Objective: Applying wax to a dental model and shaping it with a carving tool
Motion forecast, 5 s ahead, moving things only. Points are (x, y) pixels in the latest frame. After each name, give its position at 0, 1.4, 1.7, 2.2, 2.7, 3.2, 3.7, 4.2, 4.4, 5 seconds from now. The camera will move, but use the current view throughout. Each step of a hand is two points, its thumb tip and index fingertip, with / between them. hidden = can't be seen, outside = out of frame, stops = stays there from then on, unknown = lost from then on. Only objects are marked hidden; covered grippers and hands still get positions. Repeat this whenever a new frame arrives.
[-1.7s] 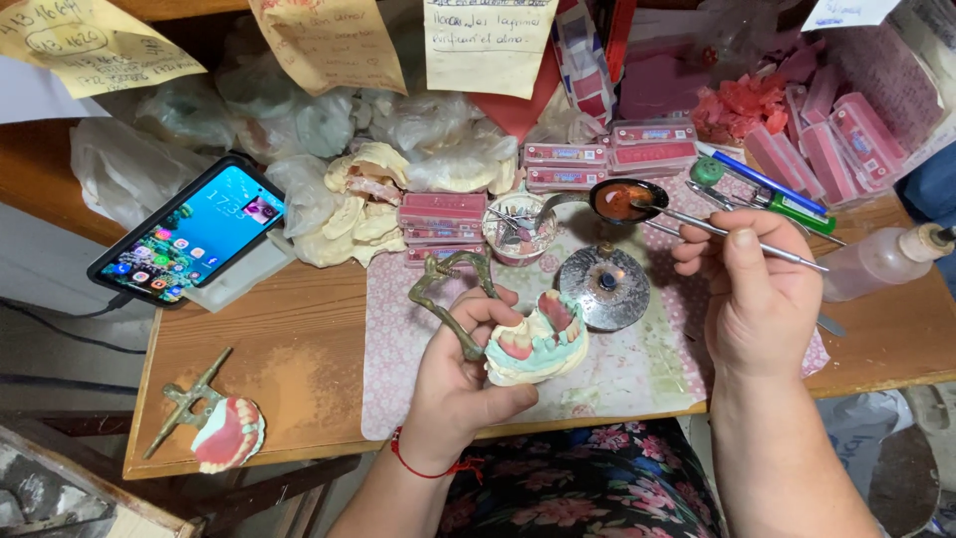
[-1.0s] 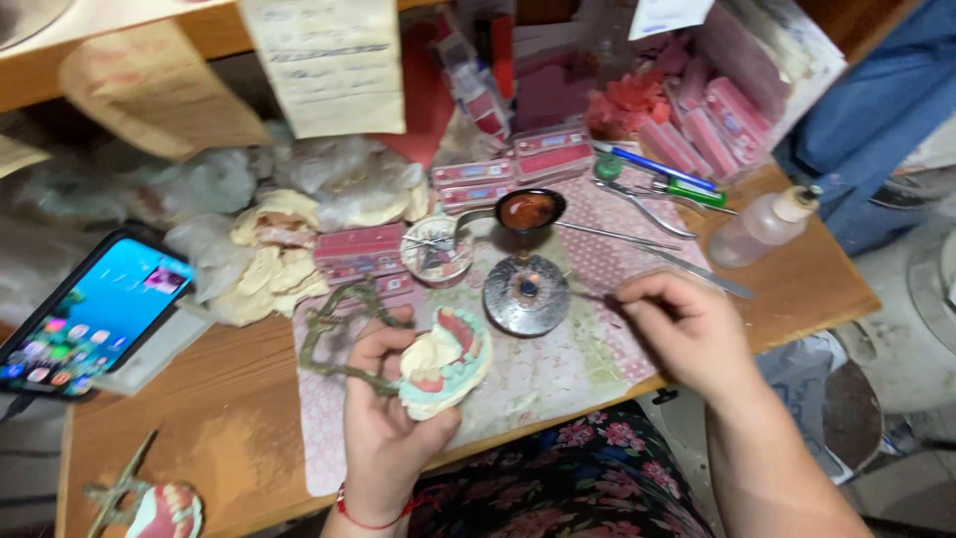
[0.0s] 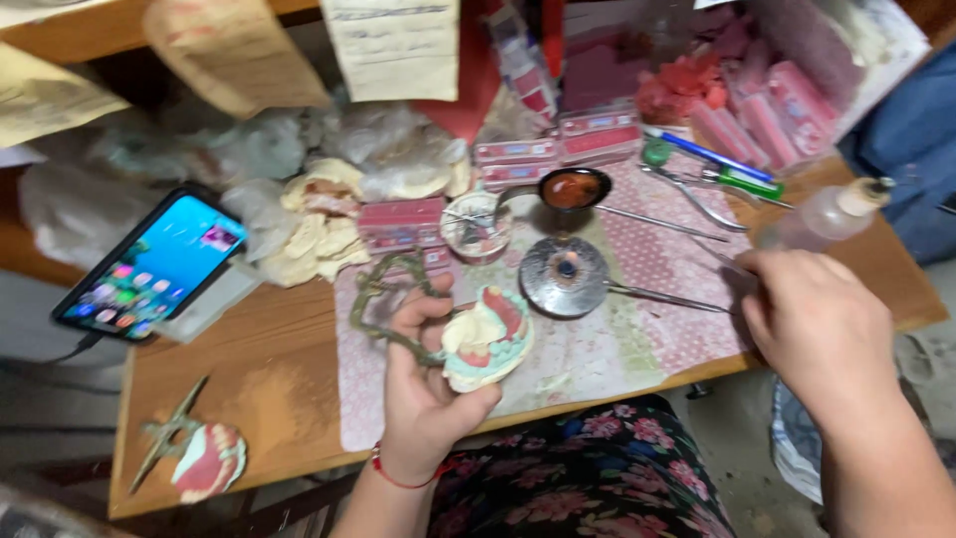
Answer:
double-ended metal wax spatula: (669, 299) (669, 299) (669, 299) (669, 299) (669, 299) (669, 299) (669, 299) (669, 299) (669, 299) (679, 272)
flat steel scalpel carving knife: (738, 266) (524, 349) (521, 356) (528, 361) (529, 362) (624, 378) (570, 388) (700, 283) (697, 265) hidden
left hand: (495, 394)/(449, 312) (497, 383)/(440, 309) (495, 383)/(440, 310) (495, 385)/(440, 313) (494, 381)/(439, 313) (482, 392)/(433, 300) (503, 397)/(434, 329) (496, 393)/(416, 307) (496, 387)/(428, 306) (500, 370)/(450, 313)
right hand: (754, 297)/(745, 266) (605, 395)/(558, 354) (589, 396)/(552, 354) (581, 408)/(550, 358) (591, 388)/(553, 355) (633, 389)/(632, 353) (613, 410)/(590, 383) (712, 301)/(711, 283) (715, 271)/(714, 265) (701, 303)/(665, 280)

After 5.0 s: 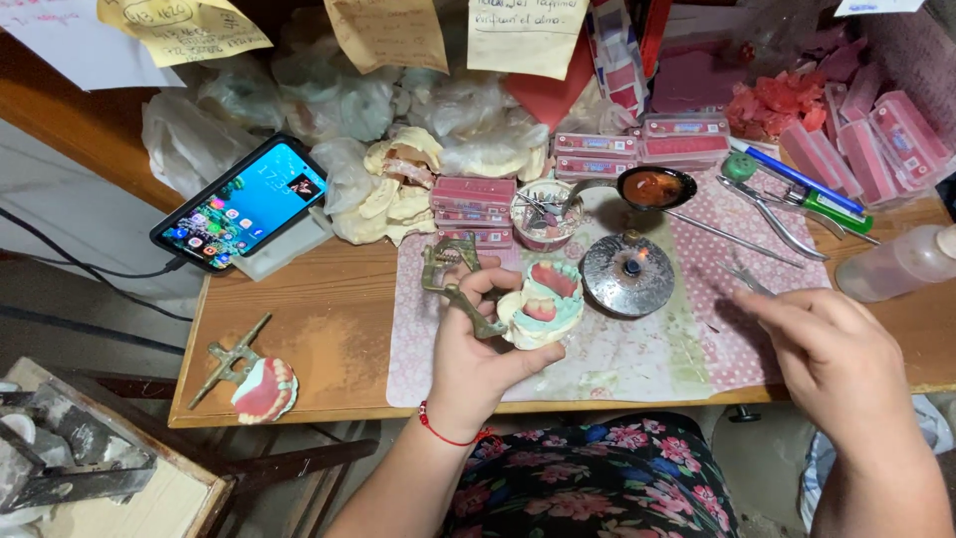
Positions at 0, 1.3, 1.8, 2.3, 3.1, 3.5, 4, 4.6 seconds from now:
double-ended metal wax spatula: (754, 287) (777, 230) (587, 298) (581, 307) (739, 219) (743, 223) (625, 342) (680, 359)
left hand: (561, 351)/(519, 289) (556, 341)/(536, 300) (559, 346)/(539, 307) (561, 354)/(539, 322) (556, 342)/(539, 304) (559, 345)/(540, 310) (565, 343)/(544, 306) (562, 350)/(547, 314)
right hand: (773, 322)/(738, 292) (776, 228)/(767, 221) (574, 343)/(591, 328) (577, 342)/(586, 341) (732, 227)/(733, 215) (756, 219)/(735, 219) (664, 368)/(638, 351) (692, 377)/(675, 359)

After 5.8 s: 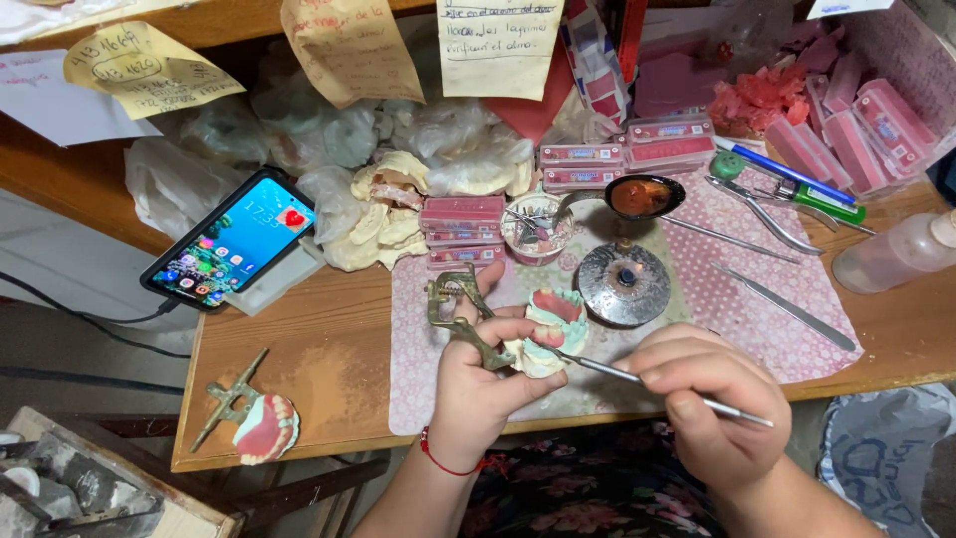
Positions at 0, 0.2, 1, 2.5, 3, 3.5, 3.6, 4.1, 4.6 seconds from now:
double-ended metal wax spatula: (657, 384) (666, 394) (744, 229) (740, 227) (705, 338) (687, 373) (693, 370) (692, 365) (683, 366)
right hand: (675, 397)/(647, 385) (686, 410)/(659, 392) (761, 224)/(743, 218) (747, 215)/(732, 215) (721, 342)/(690, 331) (694, 383)/(671, 364) (698, 379)/(674, 361) (692, 376)/(665, 366) (675, 376)/(658, 372)

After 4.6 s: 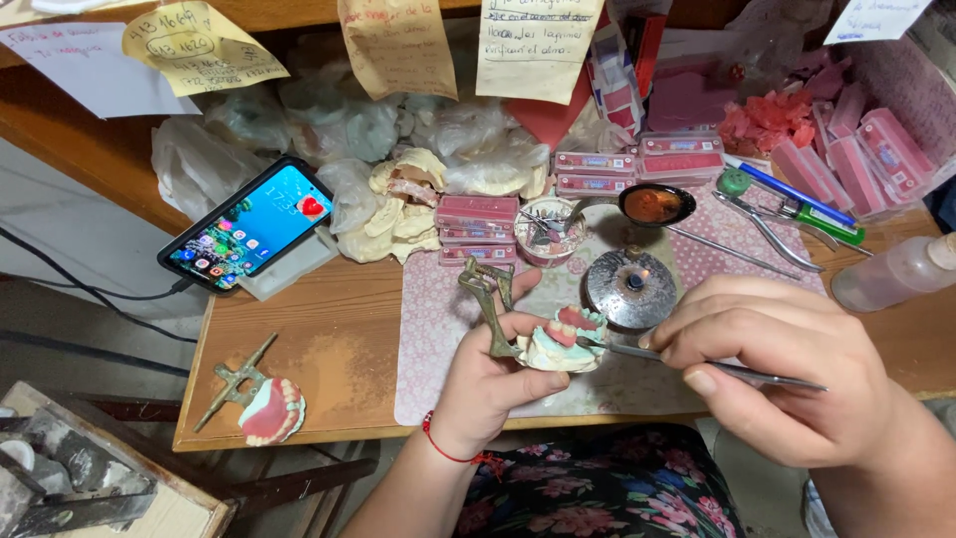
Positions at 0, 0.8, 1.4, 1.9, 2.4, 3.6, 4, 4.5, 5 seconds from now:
plaster dental model on brass articulator: (547, 335) (548, 332) (550, 342) (553, 345) (550, 346) (574, 388) (568, 396) (573, 398) (545, 360)
double-ended metal wax spatula: (702, 365) (759, 213) (719, 301) (713, 352) (719, 349) (684, 354) (675, 360) (674, 353) (772, 290)
left hand: (566, 379)/(560, 334) (562, 377)/(557, 334) (562, 385)/(562, 348) (564, 390)/(563, 349) (563, 390)/(564, 349) (556, 449)/(534, 341) (587, 447)/(571, 366) (590, 442)/(592, 385) (561, 380)/(563, 345)
right hand: (695, 373)/(677, 371) (779, 193)/(752, 202) (741, 288)/(711, 291) (712, 357)/(684, 348) (734, 356)/(707, 346) (625, 412)/(683, 389) (618, 417)/(672, 402) (620, 428)/(669, 393) (773, 312)/(772, 218)

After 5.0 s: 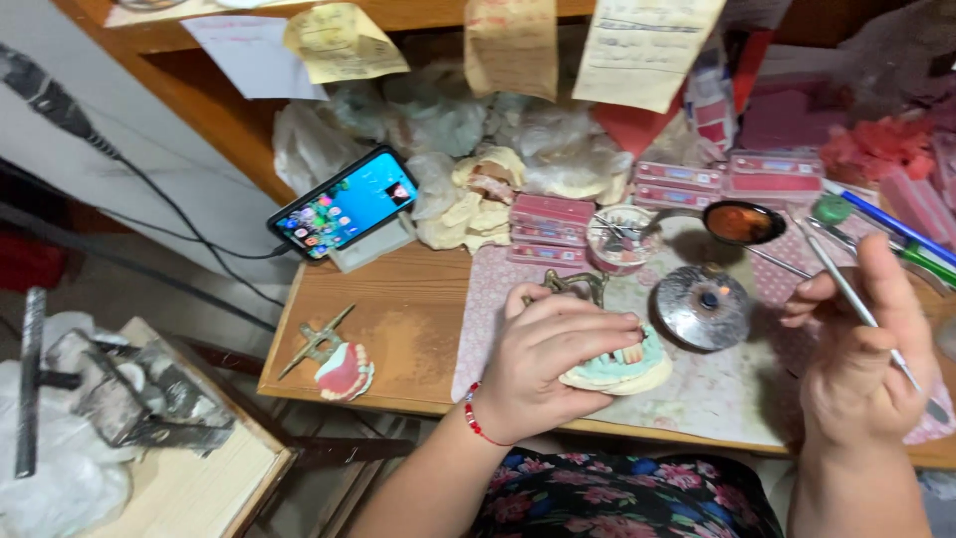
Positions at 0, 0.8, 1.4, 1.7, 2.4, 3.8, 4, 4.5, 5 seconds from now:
plaster dental model on brass articulator: (612, 353) (605, 349) (608, 355) (613, 355) (603, 358) (594, 361) (595, 360) (595, 364) (594, 370)
double-ended metal wax spatula: (869, 318) (834, 277) (848, 284) (841, 283) (776, 385) (898, 331) (858, 261) (823, 324) (758, 383)
left hand: (626, 375)/(633, 340) (618, 367)/(626, 330) (613, 383)/(628, 346) (614, 381)/(631, 346) (622, 380)/(624, 341) (615, 389)/(616, 347) (609, 393)/(614, 349) (617, 399)/(614, 350) (613, 401)/(616, 358)
right hand: (869, 339)/(878, 243) (846, 292)/(846, 270) (867, 284)/(850, 273) (845, 281)/(833, 269) (809, 399)/(781, 382) (896, 300)/(889, 317) (879, 252)/(863, 254) (847, 320)/(820, 317) (776, 388)/(760, 371)

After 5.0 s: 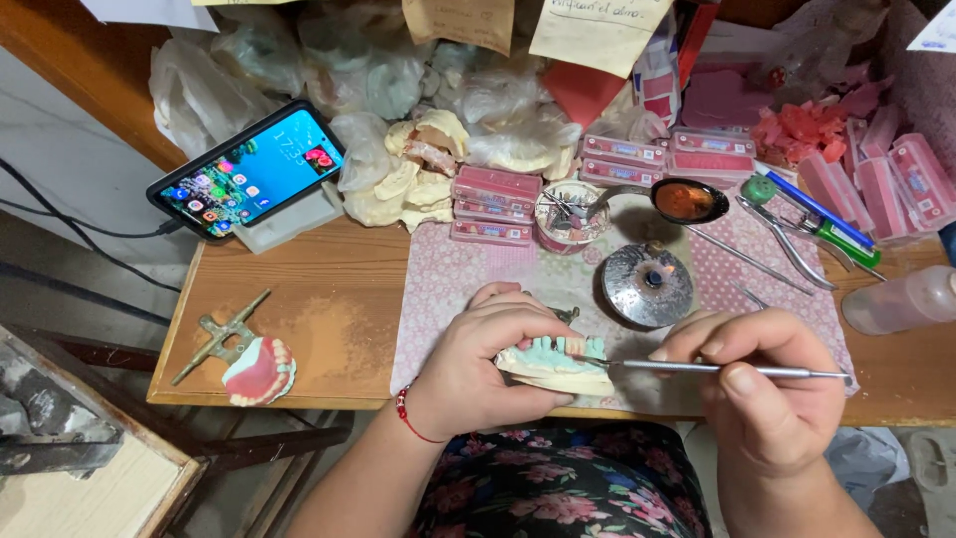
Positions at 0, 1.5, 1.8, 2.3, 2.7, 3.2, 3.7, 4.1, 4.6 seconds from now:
plaster dental model on brass articulator: (553, 360) (552, 347) (549, 336) (549, 334) (544, 331) (546, 329) (549, 333) stops
double-ended metal wax spatula: (717, 368) (827, 310) (739, 296) (751, 307) (750, 308) (765, 321) (705, 394) stops
left hand: (573, 391)/(576, 347) (572, 379)/(568, 333) (565, 362)/(563, 324) (561, 357)/(558, 320) (558, 350)/(550, 315) (564, 347)/(552, 316) (570, 345)/(557, 320) (571, 348)/(569, 323) (572, 344)/(568, 320)
right hand: (736, 374)/(718, 355) (839, 309)/(799, 284) (752, 287)/(739, 287) (764, 297)/(750, 297) (767, 296)/(747, 291) (750, 311)/(751, 299) (712, 404)/(686, 380) (693, 405)/(668, 380) (692, 400)/(671, 377)

